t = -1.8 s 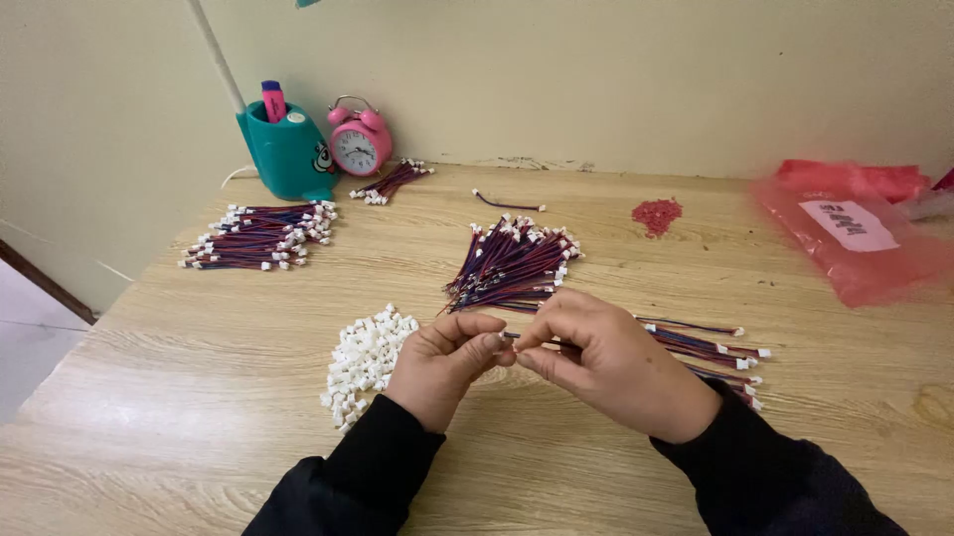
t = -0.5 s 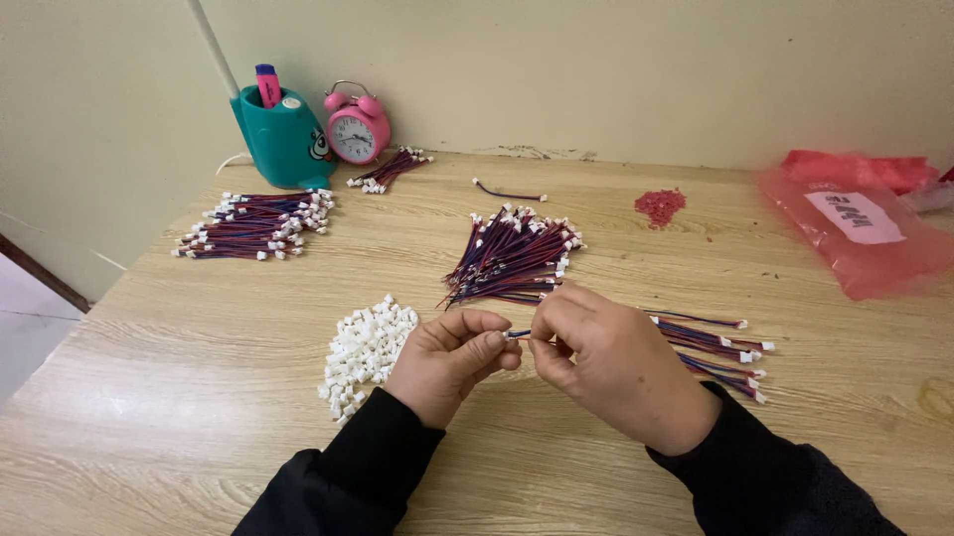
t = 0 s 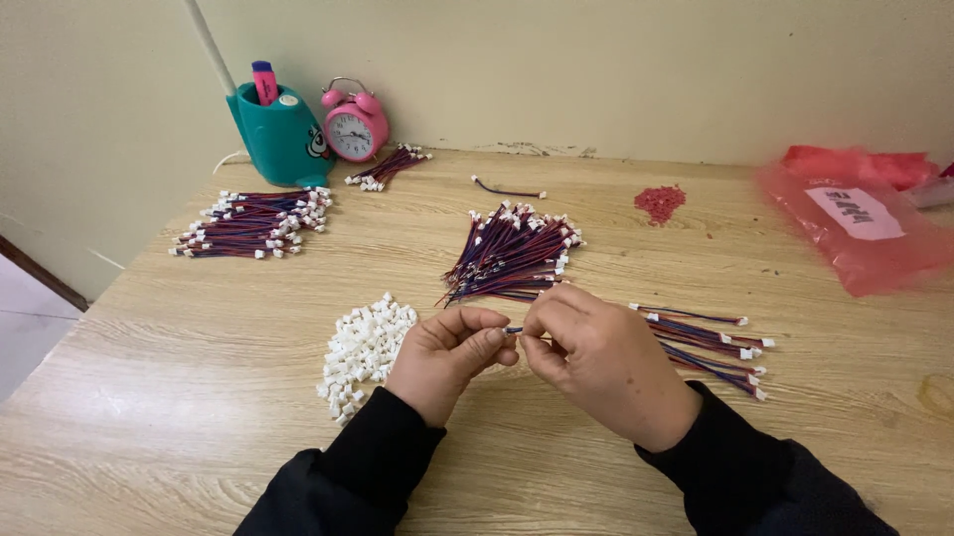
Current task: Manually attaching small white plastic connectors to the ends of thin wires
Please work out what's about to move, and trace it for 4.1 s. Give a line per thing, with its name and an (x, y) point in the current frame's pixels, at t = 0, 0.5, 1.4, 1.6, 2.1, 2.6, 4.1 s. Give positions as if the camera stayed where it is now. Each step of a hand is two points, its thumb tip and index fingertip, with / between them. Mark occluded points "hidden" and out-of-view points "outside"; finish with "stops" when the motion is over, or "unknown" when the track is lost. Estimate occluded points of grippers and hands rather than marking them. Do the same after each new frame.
red and blue wire with white plug: hidden hidden (527, 298) (530, 299) (499, 317) (485, 356) (517, 321)
left hand: (500, 334)/(500, 326) (506, 337)/(508, 321) (522, 347)/(527, 329) (506, 333)/(511, 312) (492, 325)/(478, 276) (528, 347)/(532, 352) (497, 323)/(502, 314)
right hand: (528, 334)/(535, 340) (534, 337)/(542, 344) (553, 309)/(571, 307) (560, 306)/(576, 311) (548, 327)/(556, 329) (534, 352)/(534, 344) (537, 328)/(534, 337)

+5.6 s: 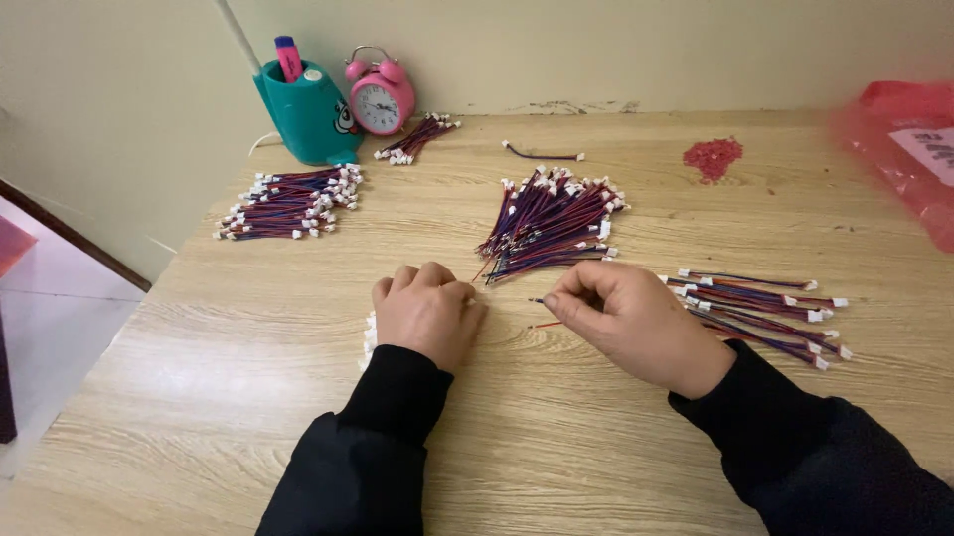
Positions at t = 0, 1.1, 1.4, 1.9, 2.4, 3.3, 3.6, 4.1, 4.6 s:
red and blue wire with white plug: (549, 313) (549, 300) (550, 296) (550, 298) (548, 303) (592, 309) (588, 309) (578, 307) (549, 299)
left hand: (476, 308)/(470, 299) (538, 299)/(537, 293) (542, 302)/(539, 293) (520, 292)/(528, 281) (525, 299)/(531, 289) (532, 307)/(537, 293) (540, 308)/(545, 297) (524, 294)/(530, 281) (521, 296)/(530, 286)
right hand: (554, 303)/(556, 311) (561, 298)/(556, 307) (562, 298)/(561, 305) (560, 304)/(562, 306) (560, 310)/(561, 312) (564, 314)/(574, 319) (556, 311)/(564, 320) (540, 320)/(539, 316) (560, 308)/(567, 317)

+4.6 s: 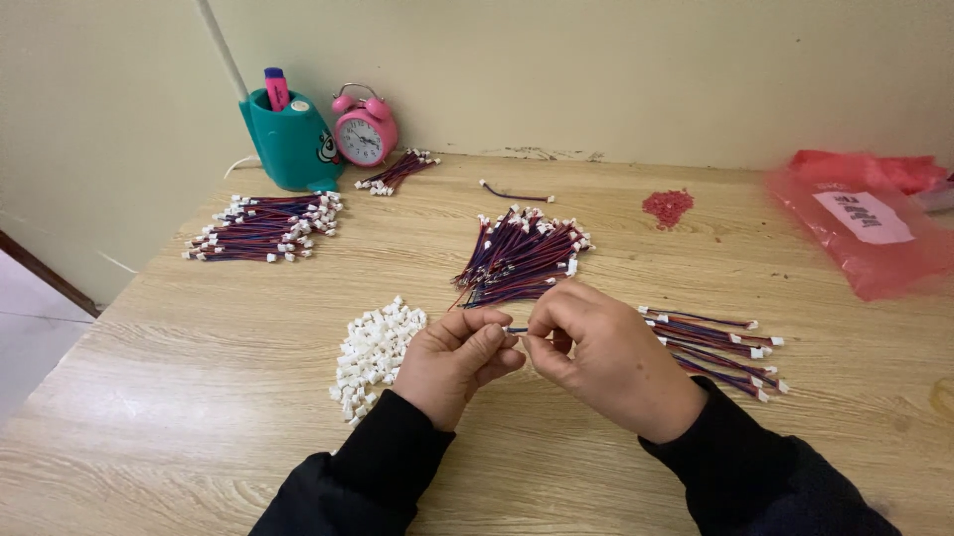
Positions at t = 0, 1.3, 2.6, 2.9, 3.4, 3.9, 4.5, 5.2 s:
red and blue wire with white plug: (523, 331) (515, 333) (526, 355) (566, 376) (563, 402) (525, 362) (521, 347) (669, 333)
small white plastic connector: (504, 329) (504, 331) (514, 347) (510, 342) (513, 349) (516, 355) (516, 343) hidden
left hand: (496, 327)/(505, 318) (496, 331)/(503, 320) (510, 345)/(517, 334) (507, 340)/(514, 330) (505, 343)/(511, 335) (510, 349)/(518, 340) (512, 343)/(517, 328) (478, 315)/(481, 300)
right hand: (534, 339)/(540, 347) (527, 339)/(526, 336) (526, 342)/(527, 356) (535, 355)/(537, 370) (530, 357)/(528, 372) (528, 369)/(534, 376) (521, 356)/(519, 354) (676, 343)/(674, 341)

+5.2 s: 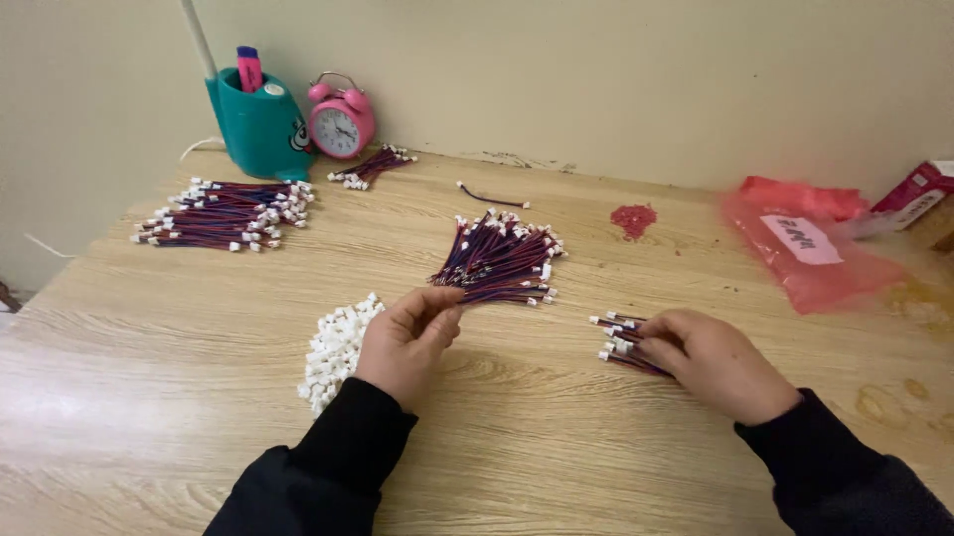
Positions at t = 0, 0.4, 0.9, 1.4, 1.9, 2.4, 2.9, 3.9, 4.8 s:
red and blue wire with white plug: hidden (506, 297) (516, 270) (486, 339) (469, 364) (513, 339) (514, 340) (511, 345) (511, 362)
left hand: (457, 313)/(460, 298) (465, 327)/(470, 308) (444, 308)/(445, 277) (506, 346)/(501, 310) (508, 356)/(511, 359) (483, 351)/(487, 348) (483, 330)/(489, 327) (495, 336)/(497, 335) (414, 344)/(410, 328)
right hand: (644, 346)/(642, 345) (528, 306)/(535, 294) (565, 262)/(569, 247) (532, 343)/(527, 325) (521, 354)/(524, 355) (542, 327)/(544, 315) (532, 341)/(529, 351) (516, 338)/(507, 337) (518, 359)/(515, 367)

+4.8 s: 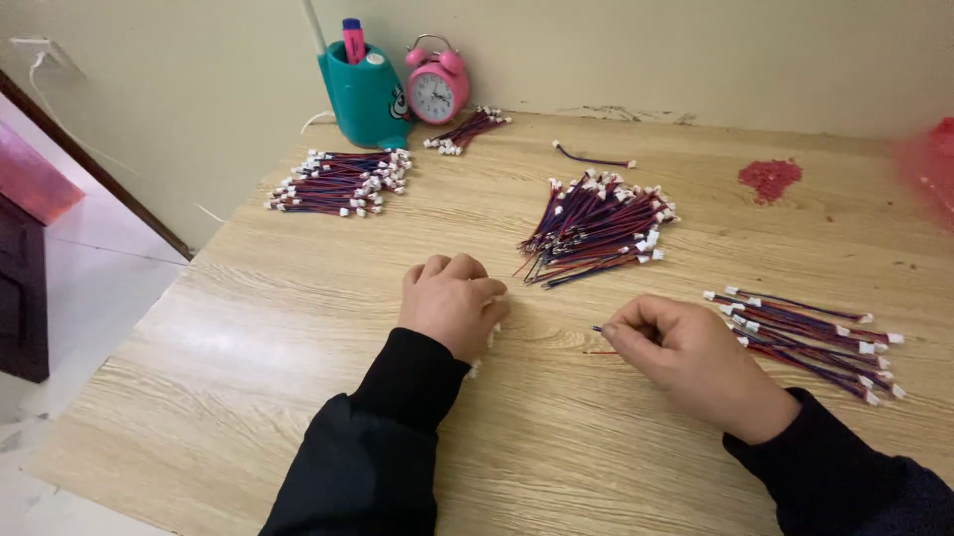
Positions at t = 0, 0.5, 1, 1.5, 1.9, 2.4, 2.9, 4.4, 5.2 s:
left hand: (503, 309)/(500, 293) (520, 308)/(522, 294) (550, 308)/(556, 298) (581, 318)/(583, 303) (578, 319)/(583, 308) (579, 320)/(582, 308) (584, 324)/(587, 313) (595, 325)/(597, 317) (582, 314)/(586, 307)
right hand: (612, 331)/(609, 340) (617, 329)/(611, 335) (617, 327)/(614, 333) (619, 325)/(618, 329) (620, 328)/(617, 333) (615, 329)/(619, 334) (618, 329)/(625, 335) (616, 325)/(614, 333) (619, 321)/(631, 331)

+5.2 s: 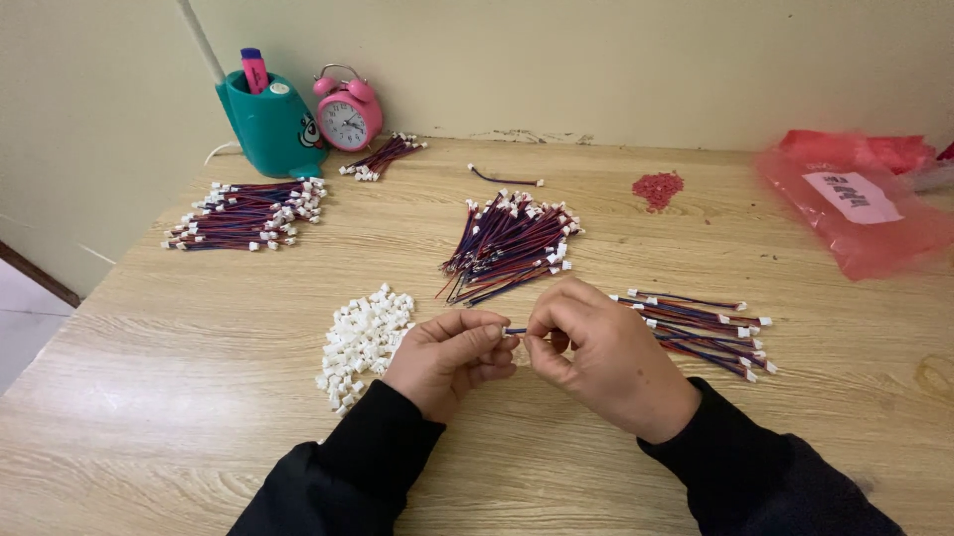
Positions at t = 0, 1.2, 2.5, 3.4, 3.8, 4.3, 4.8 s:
red and blue wire with white plug: (522, 331) (596, 336) hidden hidden hidden hidden hidden
red and blue wire with white plug: hidden hidden (525, 315) (514, 335) (518, 319) (515, 319) (518, 328)
small white plastic connector: (504, 331) (556, 335) hidden hidden hidden hidden hidden
left hand: (500, 331)/(504, 324) (501, 333)/(506, 310) (527, 343)/(509, 293) (507, 338)/(509, 346) (488, 310)/(496, 309) (496, 321)/(498, 323) (501, 328)/(507, 330)
right hand: (530, 335)/(540, 343) (579, 344)/(581, 338) (559, 325)/(564, 332) (520, 341)/(524, 343) (538, 318)/(540, 335) (533, 320)/(528, 330) (531, 333)/(527, 335)

